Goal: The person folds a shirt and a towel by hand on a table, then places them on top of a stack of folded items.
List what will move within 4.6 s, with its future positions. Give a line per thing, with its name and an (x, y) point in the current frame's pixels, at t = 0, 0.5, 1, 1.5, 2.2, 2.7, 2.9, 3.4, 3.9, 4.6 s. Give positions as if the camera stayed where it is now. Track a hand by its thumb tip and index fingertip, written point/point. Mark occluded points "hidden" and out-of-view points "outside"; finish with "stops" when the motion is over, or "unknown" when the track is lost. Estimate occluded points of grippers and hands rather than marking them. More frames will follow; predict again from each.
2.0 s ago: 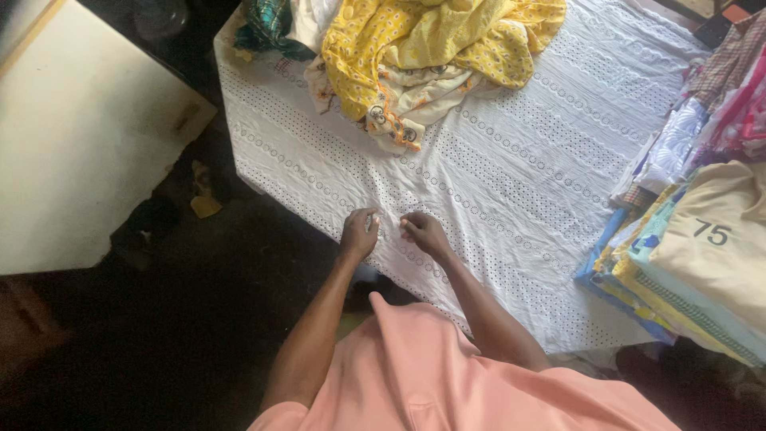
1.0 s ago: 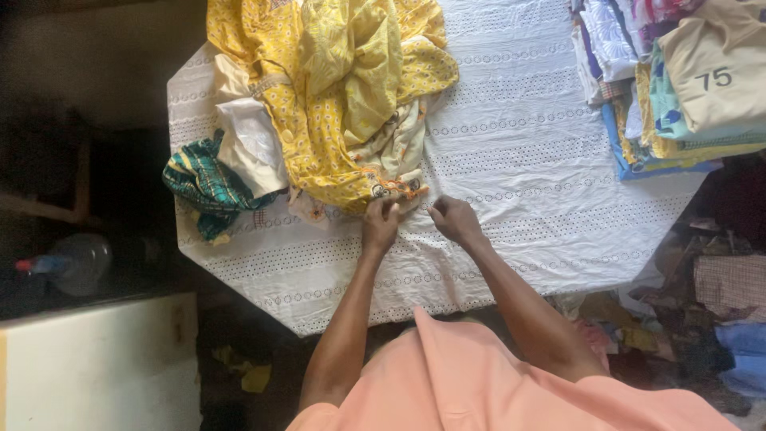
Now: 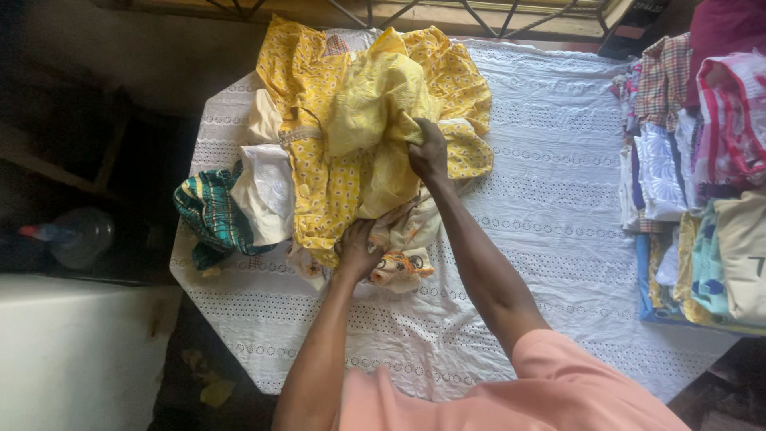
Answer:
pale yellow long-sleeved blouse: (381, 114) (389, 209) (397, 264) (412, 303) (427, 358) outside outside outside outside outside
left hand: (383, 251)/(371, 219) (329, 240)/(348, 230) (374, 332)/(380, 313) (373, 391)/(365, 388) (385, 306)/(403, 301) outside outside outside outside outside
right hand: (410, 141)/(415, 118) (379, 304)/(381, 273) (439, 336)/(459, 315) (468, 355)/(468, 350) outside outside outside outside outside outside

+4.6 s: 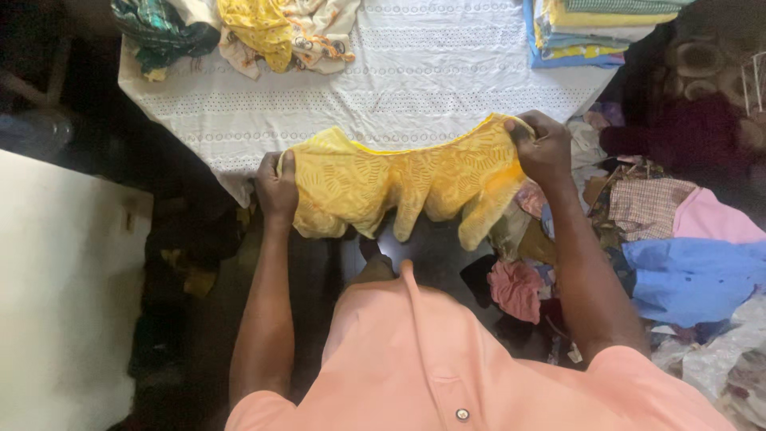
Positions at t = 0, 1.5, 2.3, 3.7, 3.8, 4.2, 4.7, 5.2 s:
pale yellow long-sleeved blouse: (407, 180) (389, 61) (371, 43) (354, 42) (343, 35) (341, 47) (348, 61) (369, 88)
left hand: (289, 154)/(290, 161) outside outside outside outside outside (243, 56)/(243, 22) (300, 125)/(291, 128)
right hand: (509, 123)/(513, 124) outside outside outside outside outside (266, 67)/(273, 51) (325, 108)/(331, 107)

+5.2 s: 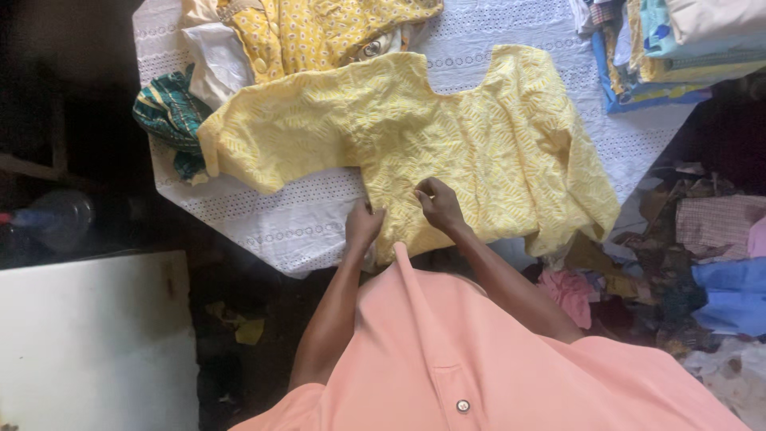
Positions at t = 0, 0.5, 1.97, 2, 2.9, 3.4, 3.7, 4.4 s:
pale yellow long-sleeved blouse: (455, 162) (464, 183) (485, 179) (481, 176) (507, 161) (502, 155) (505, 148) (519, 131)
left hand: (384, 207)/(370, 208) (394, 236)/(385, 236) (523, 237)/(508, 215) (525, 233)/(507, 212) (532, 209)/(510, 193) (560, 164)/(547, 147) (569, 132)/(560, 116) (572, 71)/(600, 57)
right hand: (415, 192)/(419, 188) (518, 220)/(517, 214) (582, 202)/(592, 200) (581, 201)/(590, 199) (648, 153)/(646, 152) (637, 134)/(636, 132) (625, 128)/(628, 121) (607, 116)/(610, 107)

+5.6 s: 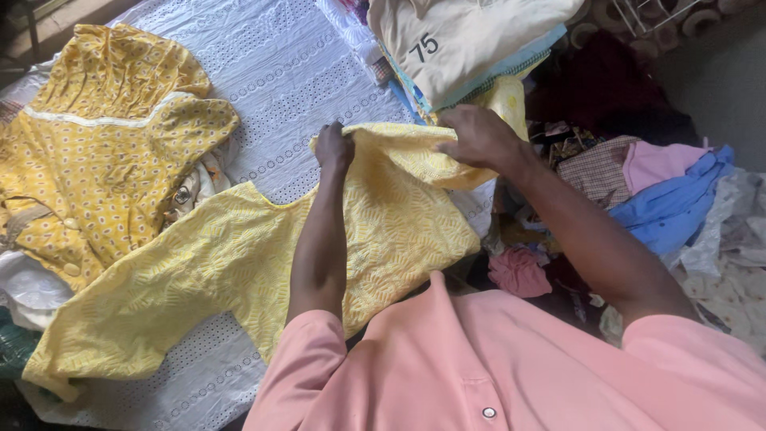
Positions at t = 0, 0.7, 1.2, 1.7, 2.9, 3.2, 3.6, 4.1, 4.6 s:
pale yellow long-sleeved blouse: (329, 251) (348, 247) (406, 268) (373, 264) (309, 266) (290, 276) (274, 280) (263, 267) (267, 252)
left hand: (349, 135)/(341, 131) (341, 138)/(339, 131) (519, 160)/(472, 119) (419, 128)/(417, 120) (213, 172)/(212, 163) (195, 196)/(196, 188) (168, 215)/(172, 209) (303, 204)/(304, 185) (321, 153)/(312, 124)
right hand: (435, 146)/(440, 124) (508, 133)/(507, 117) (496, 95)/(493, 81) (461, 173)/(464, 169) (370, 239)/(381, 232) (354, 248)/(362, 239) (343, 251)/(351, 244) (337, 252)/(339, 244) (349, 266)/(338, 252)

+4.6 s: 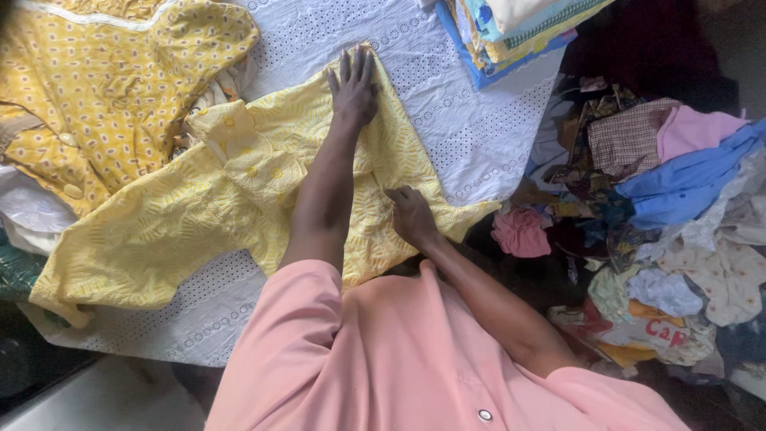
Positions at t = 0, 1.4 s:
pale yellow long-sleeved blouse: (311, 186) (345, 258)
left hand: (375, 85)/(368, 52) (393, 221)/(388, 202)
right hand: (397, 207)/(387, 192) (454, 321)/(441, 300)

